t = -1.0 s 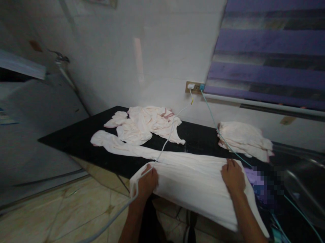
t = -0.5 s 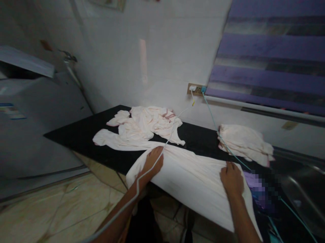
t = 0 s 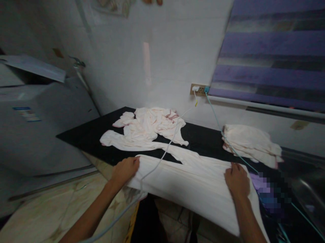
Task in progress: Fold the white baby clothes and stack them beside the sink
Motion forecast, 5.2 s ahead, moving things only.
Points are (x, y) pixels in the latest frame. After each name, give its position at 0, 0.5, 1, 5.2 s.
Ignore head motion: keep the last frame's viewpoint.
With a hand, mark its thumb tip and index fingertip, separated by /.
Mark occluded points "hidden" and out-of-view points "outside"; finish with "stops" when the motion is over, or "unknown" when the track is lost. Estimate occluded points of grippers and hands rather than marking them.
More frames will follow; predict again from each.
white baby pants: (173, 179) (172, 177) (171, 176) (156, 170)
left hand: (137, 159)/(136, 161) (148, 159)/(146, 157) (151, 163)/(148, 157) unknown

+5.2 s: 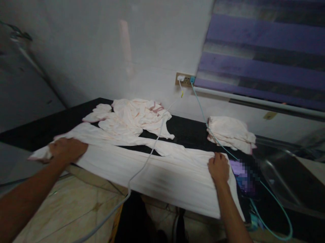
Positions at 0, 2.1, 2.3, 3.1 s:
white baby pants: (140, 167) (133, 166) (136, 167) (143, 167)
right hand: (214, 159)/(216, 154) (214, 158)/(216, 154) (214, 158)/(215, 153) (206, 157)/(215, 152)

